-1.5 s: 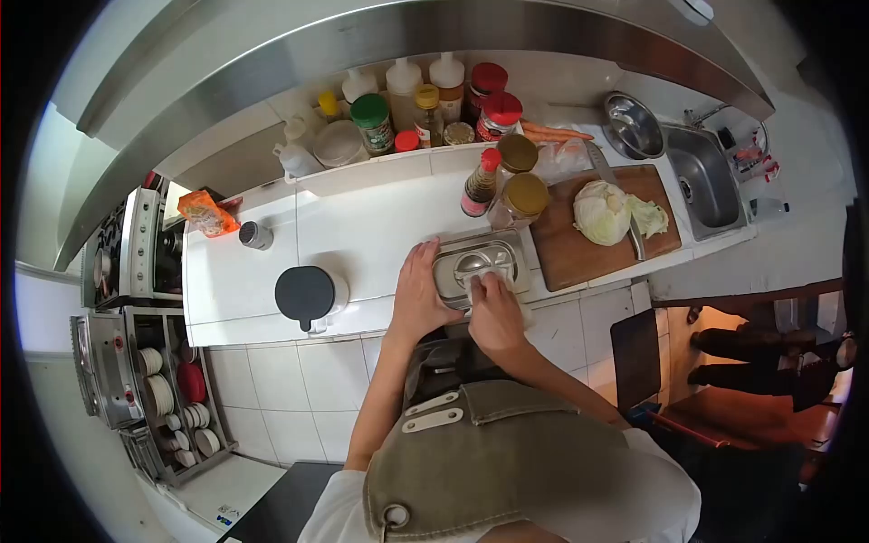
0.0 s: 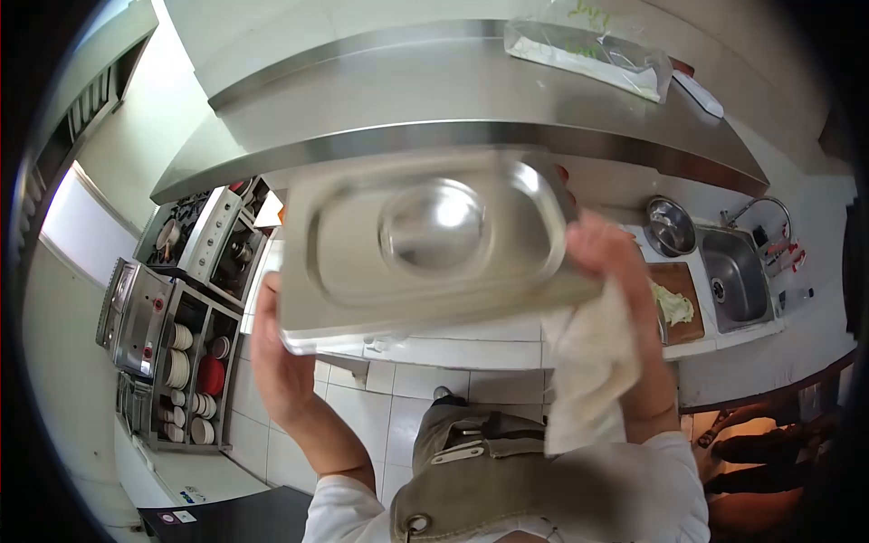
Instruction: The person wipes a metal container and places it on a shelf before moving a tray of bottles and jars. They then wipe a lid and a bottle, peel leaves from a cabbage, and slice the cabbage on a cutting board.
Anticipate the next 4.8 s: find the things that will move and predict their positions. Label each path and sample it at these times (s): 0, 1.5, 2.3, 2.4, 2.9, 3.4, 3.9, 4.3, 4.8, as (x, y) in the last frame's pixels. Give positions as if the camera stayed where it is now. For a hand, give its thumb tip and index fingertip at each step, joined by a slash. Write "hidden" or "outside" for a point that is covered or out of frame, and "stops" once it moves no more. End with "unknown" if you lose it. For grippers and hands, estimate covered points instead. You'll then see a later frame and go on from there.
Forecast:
lidded steel container: (428, 251) (389, 41) (382, 43) stops
white wiping cloth: (591, 367) hidden (545, 320) (545, 322) (550, 323) (550, 323) (550, 323) (564, 349) (527, 351)
gold-lidded jar of brown food: (563, 281) (563, 281) (563, 281) (563, 281) (560, 273) (602, 261) (604, 252) (613, 253) (613, 253)
empty gold-lidded jar: (563, 238) (563, 238) (563, 238) (563, 238) (563, 238) (563, 238) (563, 238) (560, 243) (620, 277)
red-capped sauce bottle: (535, 261) (535, 261) (535, 261) (535, 261) (535, 261) (539, 253) (565, 303) (566, 295) (566, 295)
left hand: (266, 322)/(299, 281) (358, 44)/(348, 44) (338, 206)/(342, 180) (345, 217)/(348, 199) (371, 211)/(372, 204) (542, 272)/(539, 240) (564, 326)/(570, 297) (532, 370)/(552, 362) (516, 361)/(523, 350)
right hand: (570, 235)/(541, 238) (507, 315)/(511, 308) (534, 325)/(574, 311) (535, 312)/(583, 297) (547, 276)/(577, 237) (596, 262)/(624, 235) (596, 254)/(621, 226) (552, 252)/(563, 219) (614, 281)/(627, 246)

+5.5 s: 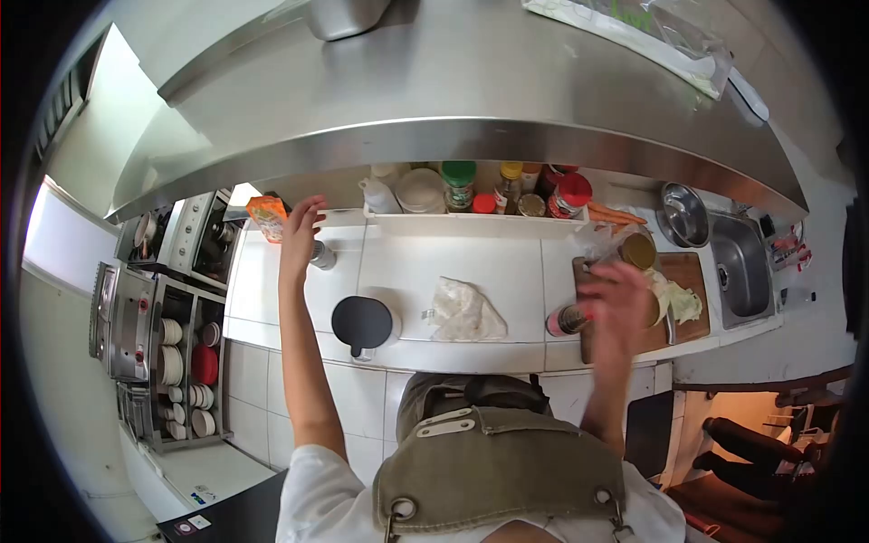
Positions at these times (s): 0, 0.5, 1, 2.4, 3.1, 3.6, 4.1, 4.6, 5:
white tray of bottles and jars: (475, 201) (466, 210) (467, 221) (419, 238) (389, 288) (374, 317) (363, 367) (184, 412) (52, 271)
green-lidded spice jar: (459, 185) (459, 185) (461, 210) (391, 238) (495, 362) stops
left hand: (311, 209)/(320, 197) (372, 183)/(373, 186) (376, 223)/(376, 221) (305, 260)/(305, 240) (262, 282)/(268, 261) (247, 286)/(258, 264) (225, 288)/(240, 257) (100, 315)/(98, 292) unknown
right hand: (594, 307)/(619, 262) (589, 217)/(596, 218) (588, 212)/(588, 207) (564, 265)/(578, 255) (552, 369)/(575, 357) (527, 410)/(558, 397) (501, 475)/(529, 473) outside unknown

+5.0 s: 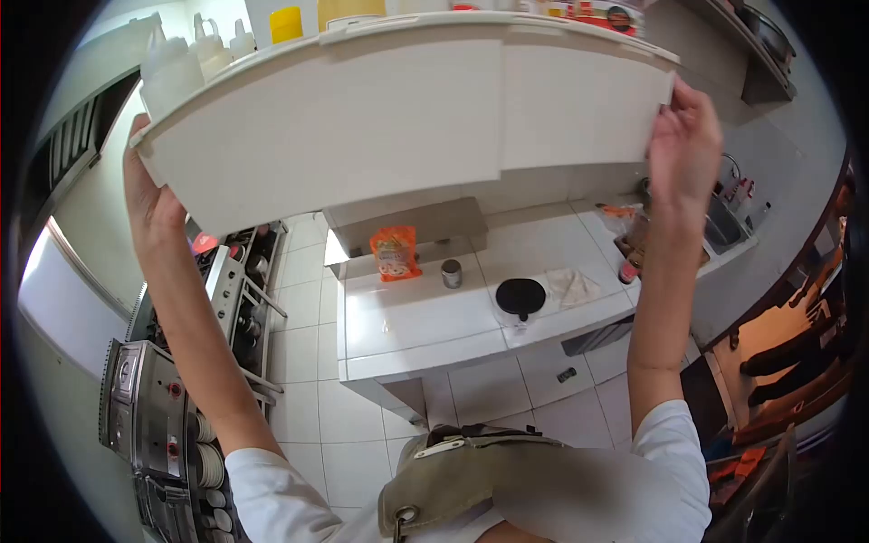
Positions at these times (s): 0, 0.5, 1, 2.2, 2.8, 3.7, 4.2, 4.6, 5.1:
white tray of bottles and jars: (407, 109) (349, 114) (358, 95) (376, 83) stops
green-lidded spice jar: (566, 375) (566, 375) (566, 375) (566, 375) (566, 375) (566, 375) (567, 379) (536, 403) (613, 333)
left hand: (158, 117)/(170, 103) (205, 132)/(207, 132) (246, 133)/(254, 114) (272, 125)/(249, 102) (509, 343)/(527, 312) (552, 444)/(535, 456) (533, 453)/(518, 457) (520, 434)/(504, 433) (615, 360)/(595, 337)
right hand: (685, 83)/(665, 64) (490, 73)/(491, 62) (460, 79)/(485, 52) (472, 70)/(480, 44) (680, 255)/(686, 239) (580, 380)/(579, 371) (563, 372)/(568, 373) (528, 396)/(526, 404) (627, 338)/(610, 314)

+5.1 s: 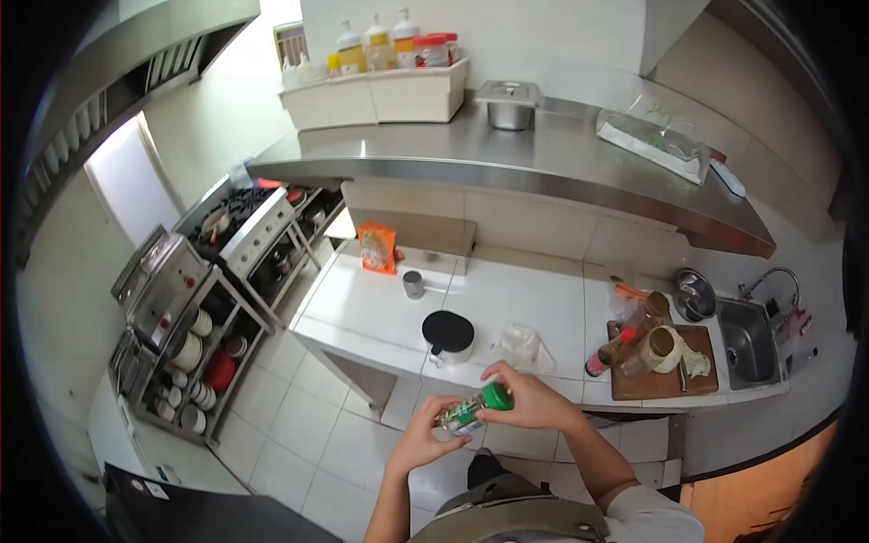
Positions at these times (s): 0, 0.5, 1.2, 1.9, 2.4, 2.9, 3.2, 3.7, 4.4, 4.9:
white wiping cloth: (524, 346) (524, 346) (524, 346) (524, 346) (524, 346) (524, 346) (518, 342) (421, 321) (452, 296) (484, 310)
green-lidded spice jar: (474, 409) (445, 296) (341, 50) (356, 51) stops
black-lidded plastic container: (448, 337) (448, 337) (448, 337) (448, 337) (448, 337) (444, 331) (441, 317) (452, 311) (463, 315) (460, 319)
left hand: (466, 437)/(461, 402) (457, 322)/(446, 286) (351, 38)/(334, 28) (366, 60)/(347, 31) (402, 290)/(415, 261) (430, 337)/(421, 321) (418, 310)/(414, 299) (410, 292)/(414, 299) (409, 279)/(423, 293) (419, 272)/(435, 290)
right hand: (481, 423)/(485, 388) (437, 304)/(439, 261) (470, 220)/(510, 195) (541, 278)/(559, 269) (506, 350)/(522, 335) (453, 356)/(469, 318) (516, 351)/(525, 332) (428, 340)/(418, 327) (463, 325)/(446, 310) (504, 303)/(495, 292)

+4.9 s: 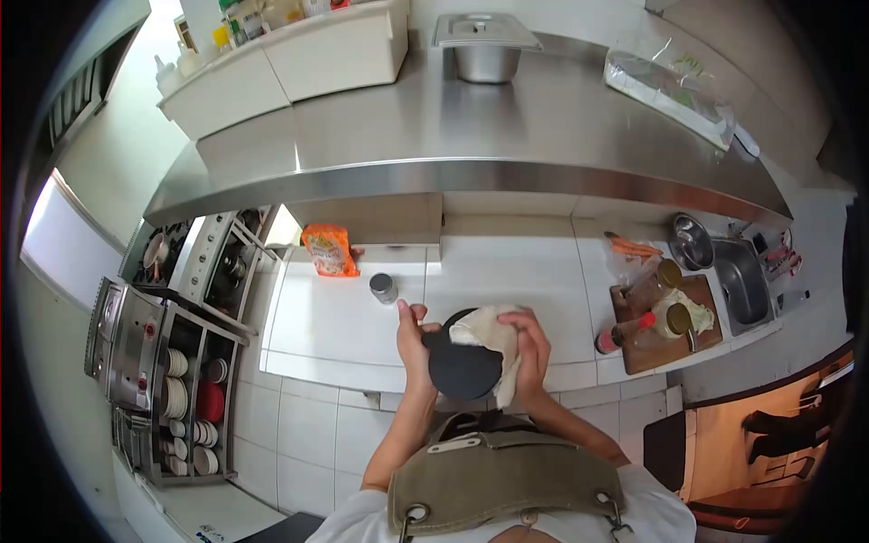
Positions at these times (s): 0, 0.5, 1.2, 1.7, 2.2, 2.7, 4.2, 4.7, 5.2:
white wiping cloth: (492, 339) (507, 343) (499, 373) (530, 315) (476, 354) (593, 127) (701, 383) (635, 359) (801, 212)
red-capped sauce bottle: (622, 334) (622, 334) (622, 334) (622, 334) (622, 334) (622, 334) (622, 334) (627, 333) (757, 180)
black-lidded plastic container: (463, 357) (467, 340) (482, 303) (482, 289) (473, 283) (303, 202) (533, 35) stops
left hand: (395, 302)/(420, 318) (367, 302)/(399, 307) (377, 296)/(406, 295) (403, 293)/(417, 297) (389, 310)/(386, 303) (203, 274)/(175, 199) (561, 37)/(544, 18) (578, 73)/(536, 30) (194, 303)/(191, 203)
right hand: (518, 330)/(502, 318) (501, 375)/(513, 327) (525, 318)/(487, 314) (508, 345)/(521, 309) (476, 378)/(475, 376) (562, 50)/(552, 16) (710, 338)/(718, 302) (630, 330)/(641, 319) (805, 143)/(808, 110)

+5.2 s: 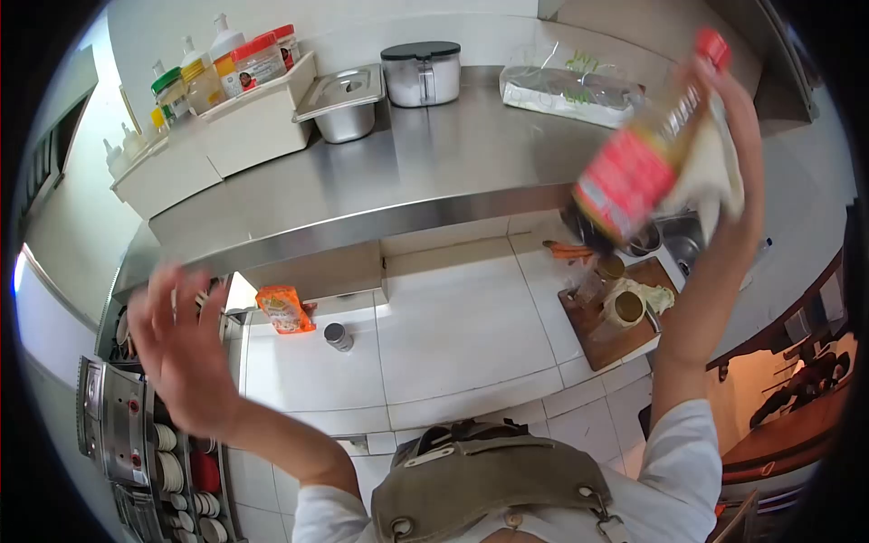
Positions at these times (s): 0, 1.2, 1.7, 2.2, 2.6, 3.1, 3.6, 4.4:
white wiping cloth: (709, 170) (615, 127) (615, 110) (643, 344) (622, 356) (646, 360) (592, 126) (578, 91)
gold-lidded jar of brown food: (600, 277) (600, 277) (600, 277) (600, 277) (606, 274) (568, 305) (441, 79) (476, 70)
empty gold-lidded jar: (621, 315) (621, 315) (621, 315) (623, 311) (620, 322) (629, 322) (546, 77) (530, 58)
red-capped sauce bottle: (641, 156) (480, 49) (480, 49) (480, 49) (480, 49) (480, 49) (480, 49) hidden
clear plastic bag of napkins: (568, 86) (567, 87) (551, 76) (559, 80) (559, 80) (559, 80) hidden hidden
left hand: (162, 362)/(150, 285) (284, 384)/(283, 372) (310, 387)/(311, 377) (446, 316)/(446, 301) (607, 289)/(602, 239) (575, 325)/(570, 262) (468, 38)/(399, 8) (491, 46)/(433, 5)
right hand: (695, 98)/(698, 62) (596, 112)/(603, 85) (597, 82)/(595, 49) (631, 317)/(651, 281) (616, 332)/(639, 308) (638, 333)/(650, 291) (561, 62)/(561, 32) (568, 34)/(583, 33)

